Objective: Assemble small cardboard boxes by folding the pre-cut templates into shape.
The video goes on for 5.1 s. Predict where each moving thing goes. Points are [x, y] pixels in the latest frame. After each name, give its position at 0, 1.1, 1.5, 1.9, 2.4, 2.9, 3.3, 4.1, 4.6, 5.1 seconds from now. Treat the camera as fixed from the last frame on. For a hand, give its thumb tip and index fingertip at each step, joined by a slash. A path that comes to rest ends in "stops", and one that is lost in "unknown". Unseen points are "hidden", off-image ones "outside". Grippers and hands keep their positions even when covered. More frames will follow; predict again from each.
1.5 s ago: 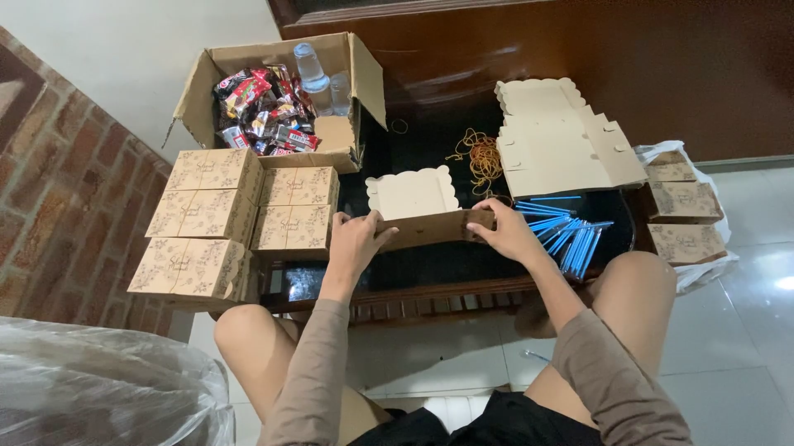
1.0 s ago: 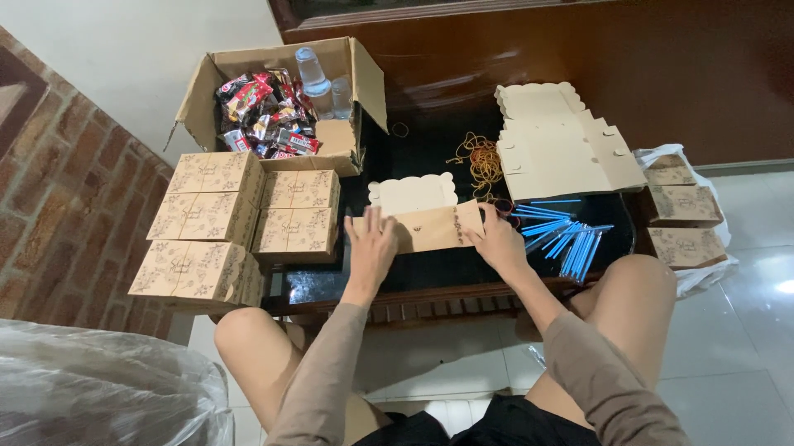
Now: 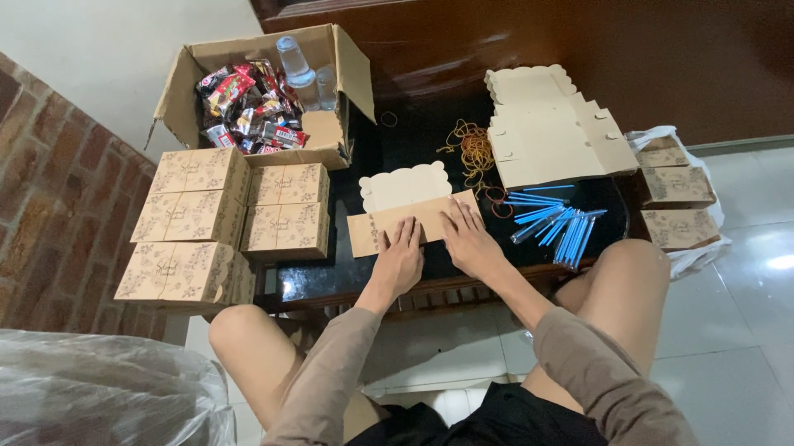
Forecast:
brown cardboard box template: [412, 213] [412, 214] [412, 214] [413, 213] [409, 210] [410, 205] [417, 212] [424, 229] [419, 231] [419, 223]
left hand: [420, 252]/[420, 225] [408, 253]/[416, 237] [363, 248]/[358, 240] [390, 258]/[380, 219] [374, 240]/[377, 214] [386, 258]/[386, 247] [410, 276]/[399, 252] [390, 195]/[402, 168] [385, 206]/[406, 172] [385, 194]/[388, 178]
right hand: [445, 238]/[442, 214] [445, 238]/[435, 221] [446, 238]/[437, 221] [446, 240]/[442, 216] [442, 237]/[436, 194] [461, 242]/[448, 230] [443, 255]/[447, 246] [425, 225]/[421, 182] [424, 218]/[408, 159] [419, 209]/[432, 165]

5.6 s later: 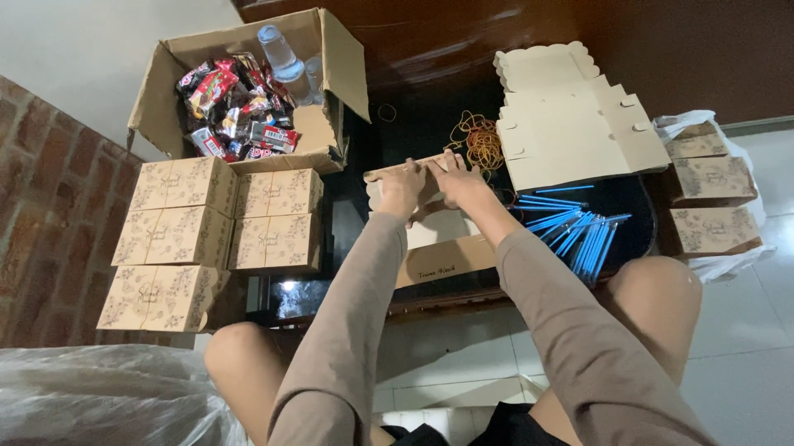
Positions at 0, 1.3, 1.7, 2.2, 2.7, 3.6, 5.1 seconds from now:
brown cardboard box template: [432, 223] [431, 225] [434, 219] [435, 228] [433, 230] [415, 248] [417, 247]
left hand: [411, 189]/[417, 160] [384, 194]/[386, 165] [381, 180]/[391, 155] [405, 267]/[414, 229] [406, 268]/[416, 247] [416, 258]/[425, 217] [422, 264]/[401, 237]
right hand: [448, 203]/[430, 161] [433, 211]/[427, 147] [438, 198]/[422, 144] [450, 232]/[440, 210] [424, 251]/[415, 224] [431, 254]/[425, 216] [434, 272]/[433, 212]

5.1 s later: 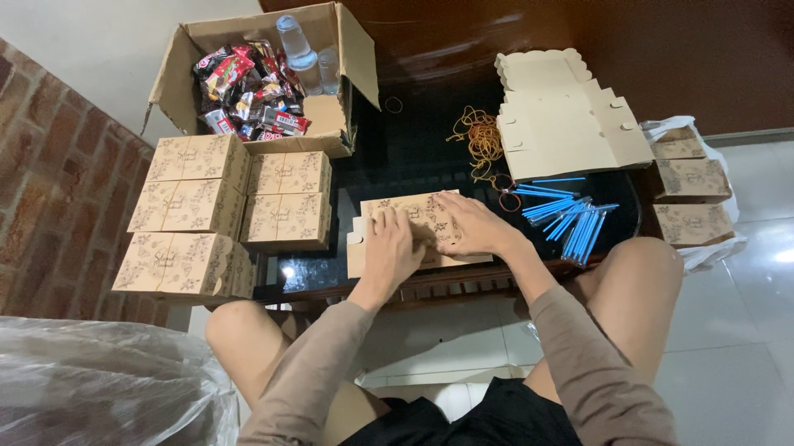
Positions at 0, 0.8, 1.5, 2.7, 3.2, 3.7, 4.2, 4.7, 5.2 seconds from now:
brown cardboard box template: [418, 232] [419, 227] [416, 210] [414, 198] [413, 199] [411, 200] stops
left hand: [422, 249]/[403, 222] [421, 265]/[422, 238] [424, 267]/[423, 240] [437, 270]/[428, 235] [438, 267]/[430, 233] [435, 235]/[425, 217] [419, 247]/[427, 232] [425, 244]/[438, 225] [428, 251]/[436, 224]
right hand: [434, 255]/[434, 199] [454, 188]/[465, 189] [442, 214]/[445, 215] [474, 217]/[480, 207] [486, 202]/[492, 200] [453, 232]/[442, 229] [458, 238]/[449, 216] [463, 247]/[447, 212] [458, 223]/[442, 189]

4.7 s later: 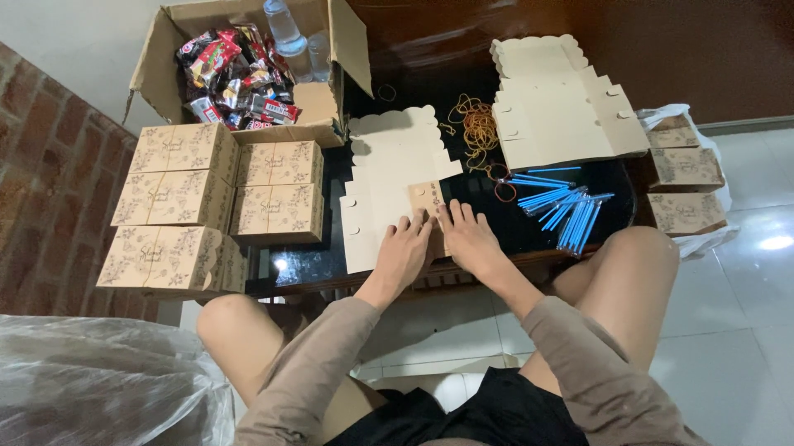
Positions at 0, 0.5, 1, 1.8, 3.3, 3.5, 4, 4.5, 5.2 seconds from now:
left hand: [419, 242]/[432, 222] [422, 248]/[430, 221] [423, 235]/[430, 220] [429, 250]/[434, 224] [414, 262]/[428, 238] [418, 261]/[429, 240] [424, 270]/[429, 237] [423, 269]/[430, 236] [420, 265]/[431, 238]
right hand: [458, 244]/[442, 208] [453, 219]/[436, 184] [467, 261]/[450, 223] [461, 277]/[456, 246] [450, 204]/[464, 178] [447, 204]/[474, 177] [442, 207]/[442, 189] [441, 214]/[442, 191] [434, 185]/[446, 162]

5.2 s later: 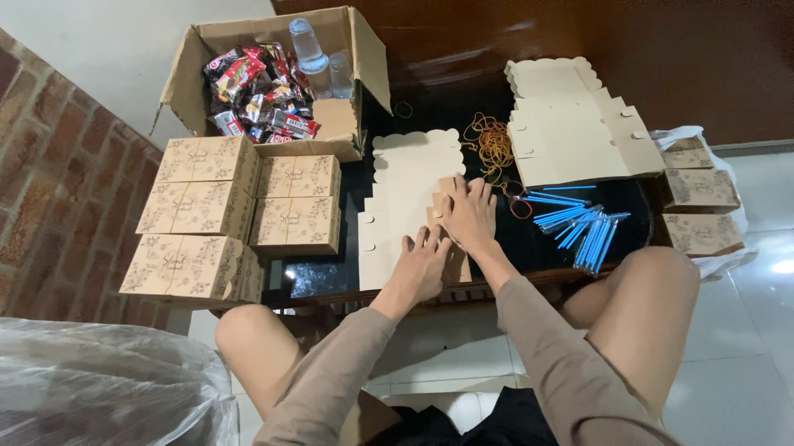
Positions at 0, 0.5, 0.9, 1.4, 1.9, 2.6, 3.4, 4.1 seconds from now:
brown cardboard box template: [416, 211] [412, 212] [412, 210] [414, 208] [413, 207] [414, 205] [418, 207] [432, 211]
left hand: [432, 278]/[443, 252] [429, 272]/[442, 253] [432, 264]/[444, 251] [435, 263]/[446, 245] [441, 257]/[444, 246] [447, 257]/[447, 243] [447, 262]/[451, 245] [437, 248]/[438, 221]
right hand: [446, 199]/[459, 177] [444, 201]/[455, 172] [442, 193]/[451, 167] [443, 160]/[449, 141] [439, 157]/[456, 129] [436, 141]/[447, 134] [460, 200]/[469, 214] [451, 296]/[455, 280]

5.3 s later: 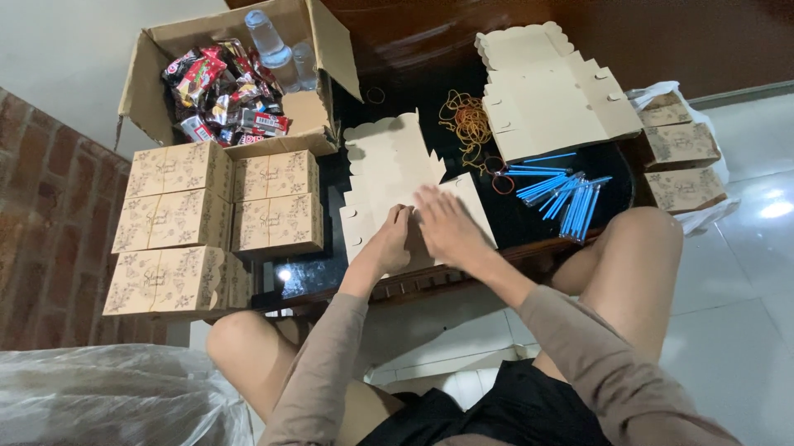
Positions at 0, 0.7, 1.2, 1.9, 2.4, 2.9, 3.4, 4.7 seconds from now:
brown cardboard box template: [403, 196] [409, 190] [414, 189] [414, 189] [418, 182] [415, 182] [416, 187] [424, 186]
left hand: [405, 252]/[410, 213] [411, 280]/[408, 224] [395, 260]/[350, 222] [400, 242]/[407, 251] [415, 265]/[395, 230] [429, 282]/[400, 256] [413, 240]/[394, 222] [405, 223]/[397, 214]
right hand: [420, 226]/[415, 197] [420, 228]/[434, 194] [424, 225]/[438, 192] [426, 225]/[439, 191] [423, 219]/[419, 199] stops

